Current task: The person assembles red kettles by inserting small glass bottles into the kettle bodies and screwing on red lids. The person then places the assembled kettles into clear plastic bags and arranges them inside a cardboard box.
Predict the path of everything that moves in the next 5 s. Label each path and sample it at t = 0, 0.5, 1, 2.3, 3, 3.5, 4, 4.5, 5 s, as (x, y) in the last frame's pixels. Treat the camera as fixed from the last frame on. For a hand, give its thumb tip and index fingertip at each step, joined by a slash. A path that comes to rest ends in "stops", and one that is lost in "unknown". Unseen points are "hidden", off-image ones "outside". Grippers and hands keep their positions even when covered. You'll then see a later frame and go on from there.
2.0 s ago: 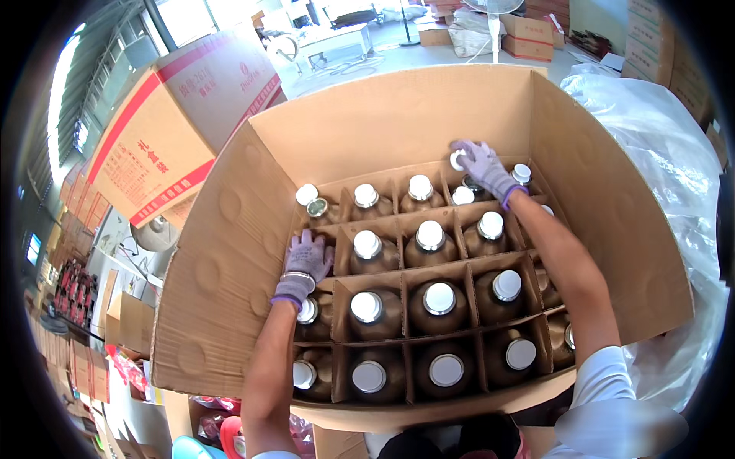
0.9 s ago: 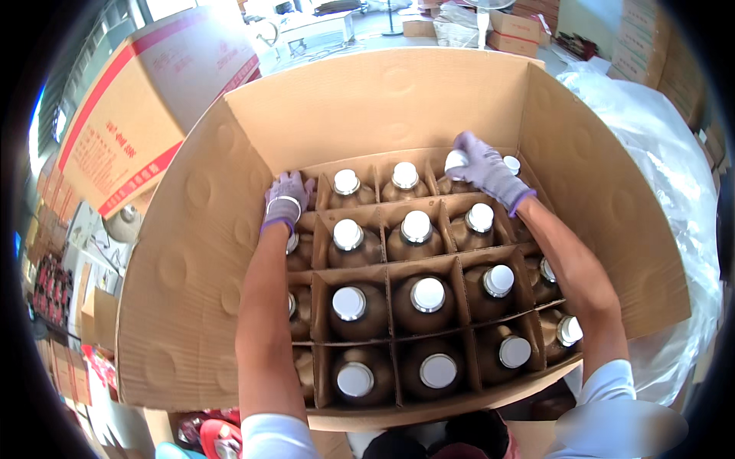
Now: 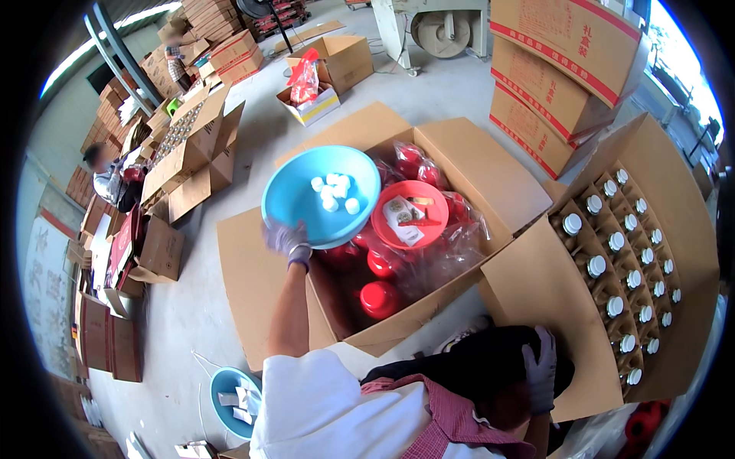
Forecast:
blue basin of white caps: (320, 196) (258, 212) (241, 331) hidden hidden hidden hidden hidden hidden
red kettle body: (379, 302) (379, 302) (379, 302) (494, 288) (495, 382) (489, 373) (489, 373) (489, 373) (450, 353)
red round tray: (410, 215) (410, 215) (410, 215) (410, 215) (411, 207) (542, 231) (624, 258) (616, 252) (616, 252)
silver glass bottle: (621, 342) (621, 342) (621, 342) (621, 342) (621, 342) (618, 344) (629, 343) (641, 322) (482, 308)
red cup lid: (377, 297) (377, 297) (377, 297) (414, 319) hidden hidden hidden hidden (459, 430)
small red tool: (419, 223) (419, 223) (419, 223) hidden hidden (542, 236) (628, 274) stops
left hand: (303, 218)/(278, 208) (269, 266)/(274, 266) (252, 332)/(258, 327) (421, 334)/(424, 319) (411, 237)/(415, 226) (484, 264)/(502, 258) (612, 320)/(620, 304) (655, 253)/(654, 263) (467, 297)/(477, 291)
right hand: (526, 348)/(539, 329) (526, 330)/(535, 316) (531, 335)/(542, 322) (559, 326)/(574, 304) (575, 368)/(549, 379) (619, 336)/(634, 331) (640, 333)/(653, 328) (602, 395)/(639, 385) (468, 434)/(498, 421)

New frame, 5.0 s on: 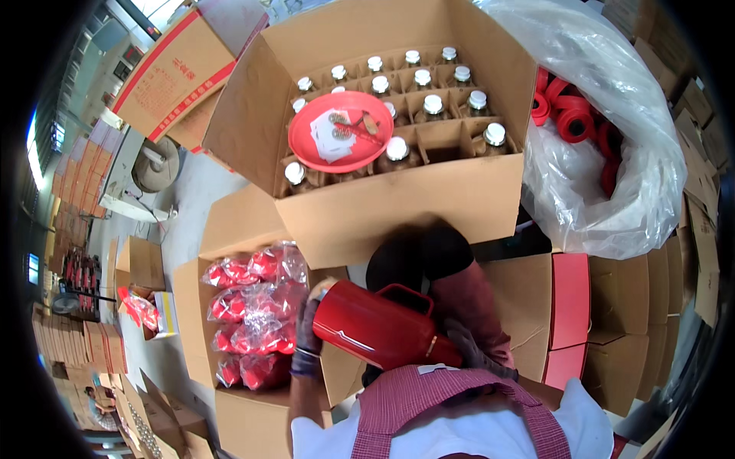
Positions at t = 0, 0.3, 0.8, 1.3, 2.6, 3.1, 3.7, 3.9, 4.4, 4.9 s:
red kettle body: (374, 326) (369, 322) (366, 312) (369, 295) (410, 303) (412, 299) (419, 289) (412, 289) (416, 293) (416, 298)
silver glass bottle: (325, 291) (359, 301) (405, 312) (383, 277) hidden hidden hidden hidden hidden (409, 263)
red cup lid: (446, 353) (421, 324) (350, 128) (370, 129) stops
red base with black center: hidden hidden hidden hidden hidden hidden hidden hidden (600, 188) (561, 150)
large plastic sack of red bases: (597, 132) (597, 132) (597, 132) (597, 132) (597, 132) (591, 138) (599, 112) (584, 115) (595, 137) (595, 137)
left hand: (315, 298)/(320, 284) (340, 325)/(340, 308) (340, 319)/(343, 302) (350, 292)/(358, 277) (413, 264)/(423, 245) (404, 289)/(405, 245) (411, 269)/(420, 249) (409, 276)/(419, 255) (401, 258)/(414, 249) (432, 196)/(442, 176)
right hand: (447, 352)/(442, 321) (429, 352)/(412, 300) (349, 162)/(344, 117) (378, 321)/(346, 251) (547, 180)/(551, 173) (626, 192)/(634, 194) (594, 179)/(594, 175) (567, 181)/(574, 173) (591, 175)/(604, 181) (564, 190)/(574, 186)

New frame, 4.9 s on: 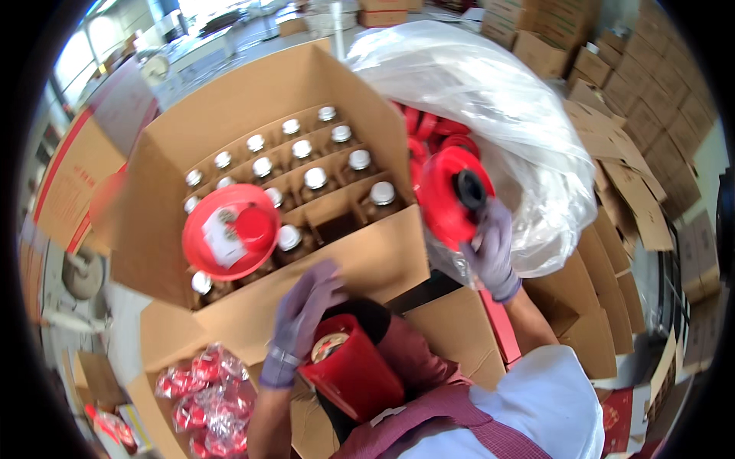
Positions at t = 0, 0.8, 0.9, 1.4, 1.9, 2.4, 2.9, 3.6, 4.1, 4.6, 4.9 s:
red kettle body: (354, 369) (354, 369) (354, 369) (354, 369) (354, 369) (355, 380) (379, 386) (386, 370) (372, 340) (360, 351) (363, 355)
silver glass bottle: (330, 347) (330, 347) (330, 347) (330, 347) (330, 347) hidden hidden hidden (285, 362) (281, 371) (279, 376)
red base with black center: (455, 196) (287, 317) (269, 302) (256, 272) (316, 287) (324, 339) (365, 355) (443, 344) (443, 327) (409, 312) (407, 322)
left hand: (329, 293)/(336, 265) (282, 340)/(271, 308) (268, 325)/(263, 298) (257, 302)/(248, 274) (334, 334)/(320, 291) (319, 374)/(319, 331) (338, 349)/(326, 324) (346, 366)/(349, 355) (347, 367)/(352, 353) (326, 362)/(325, 339) (315, 356)/(322, 342)
right hand: (467, 234)/(477, 229) (332, 307)/(321, 276) (313, 313)/(292, 283) (295, 285)/(271, 263) (325, 314)/(297, 266) (332, 305)/(320, 310) (391, 373)/(374, 346) (446, 331)/(416, 323) (424, 302)/(408, 297) (404, 292)/(387, 276) (404, 299)/(373, 281)

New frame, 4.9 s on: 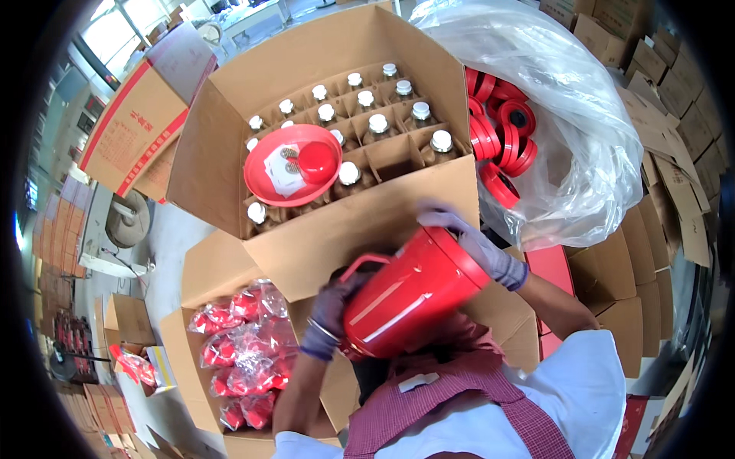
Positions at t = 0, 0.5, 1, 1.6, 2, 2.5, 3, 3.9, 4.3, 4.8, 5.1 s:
red kettle body: (408, 294) (401, 266) (347, 278) (279, 185) (281, 202) (348, 325) (343, 311) (355, 292) (397, 300) stops
red cup lid: (317, 162) (317, 162) (317, 162) (358, 224) (371, 252) hidden hidden hidden hidden hidden hidden
red base with black center: (456, 256) (456, 237) (368, 225) (229, 154) (225, 168) (352, 293) (349, 278) (376, 247) stops
small red tool: hidden hidden hidden hidden hidden (312, 165) (338, 194) (381, 204) (313, 159) (298, 175) (298, 175)
clear plastic bag: hidden hidden hidden hidden hidden hidden hidden hidden (275, 319) (287, 328) (273, 303)
left hand: (361, 286)/(370, 274) (359, 283)/(364, 269) (294, 298)/(298, 287) (288, 238)/(293, 212) (288, 264)/(288, 238) (302, 327)/(312, 322) (318, 313)/(321, 305) (313, 327)/(307, 315) (292, 341)/(282, 338) (292, 333)/(288, 327) (329, 271)/(316, 252)
right hand: (456, 230)/(428, 214) (435, 234)/(425, 207) (356, 230)/(326, 206) (363, 257)/(365, 204) (371, 251)/(366, 230) (308, 164)/(317, 152) (325, 215)/(325, 213) (380, 218)/(386, 227) (317, 156)/(310, 146) (328, 205)/(313, 197) (310, 264)/(299, 253)

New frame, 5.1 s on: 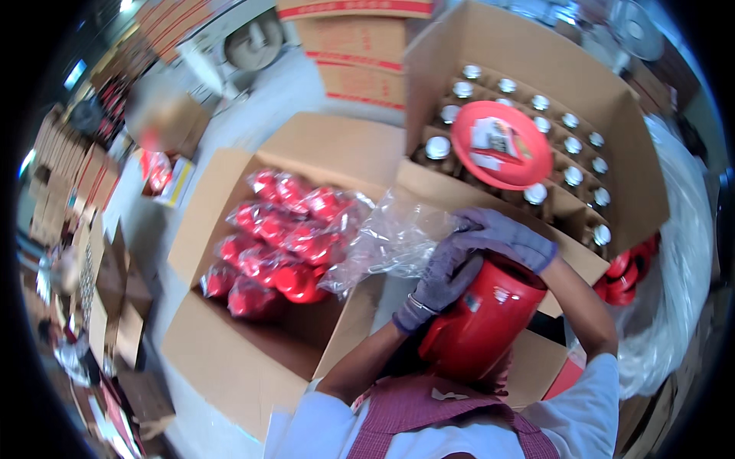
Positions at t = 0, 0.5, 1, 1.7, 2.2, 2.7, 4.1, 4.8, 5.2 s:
red kettle body: (482, 319) (482, 319) (539, 301) (568, 446) (531, 455) hidden (478, 328) hidden hidden
red cup lid: hidden hidden hidden outside (541, 449) hidden hidden hidden hidden
red base with black center: (513, 272) (513, 272) (576, 275) hidden hidden hidden hidden hidden hidden
clear plastic bag: (390, 241) (491, 257) (557, 294) (575, 442) outside hidden hidden hidden hidden
red cup lid: (289, 279) (289, 279) (289, 279) (289, 279) (289, 279) (289, 279) (566, 184) (519, 158) (519, 158)
silver glass bottle: (598, 238) (598, 238) (598, 238) (598, 238) (598, 238) (598, 238) (598, 238) (592, 232) (647, 213)
left hand: (475, 262)/(481, 237) (477, 331)/(489, 282) (485, 353)/(498, 324) (556, 368)/(572, 352) (474, 298)/(484, 281) (262, 292)/(256, 283) (455, 316)/(460, 299) (488, 233)/(491, 224) (550, 190)/(559, 201)
right hand: (463, 241)/(458, 223) (548, 312)/(557, 307) (484, 376)/(494, 363) (579, 448)/(587, 445) outside (510, 387)/(511, 387) (557, 199)/(588, 175) (586, 224)/(593, 208) (644, 235)/(658, 213)

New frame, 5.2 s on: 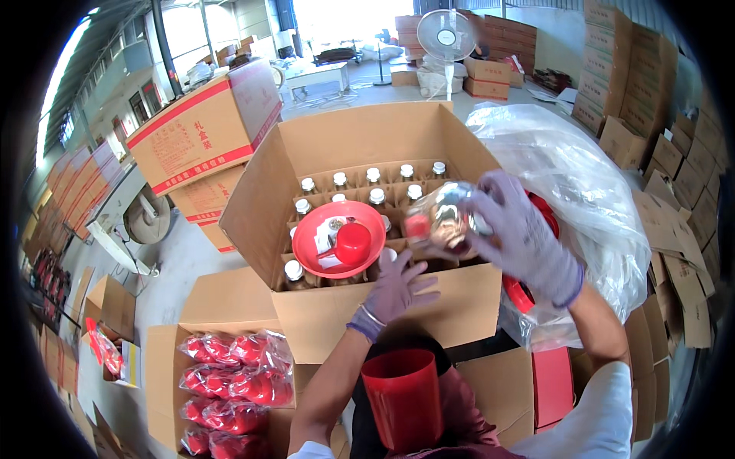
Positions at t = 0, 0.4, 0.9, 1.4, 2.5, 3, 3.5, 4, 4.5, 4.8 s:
red kettle body: (403, 398) (403, 398) (368, 426) (380, 379) (418, 403) (420, 402) (415, 404) (427, 415) (441, 398) (451, 376)
silver glass bottle: (446, 218) (386, 294) (396, 330) (407, 366) hidden (415, 377) (395, 381) (378, 383) (362, 385) (360, 370)
red base with black center: (518, 294) (518, 294) (518, 294) (518, 294) (518, 294) (455, 292) (406, 368) (438, 392) (493, 400) (487, 377)
left hand: (393, 251)/(417, 250) (352, 264)/(351, 245) (312, 419)/(329, 409) (379, 396)/(362, 363) (419, 376)/(393, 369) (459, 335)/(465, 290) (392, 400)/(408, 363) (398, 378)/(398, 359) (421, 410)/(438, 401) (426, 391)/(437, 384)
right hand: (476, 231)/(469, 204) (438, 354)/(445, 315) (424, 458)/(416, 410) (401, 402)/(387, 340) (488, 334)/(496, 320) (494, 287)/(476, 289) (424, 342)/(412, 335) (455, 432)/(449, 405) (495, 358)/(470, 364) (493, 342)/(470, 343)

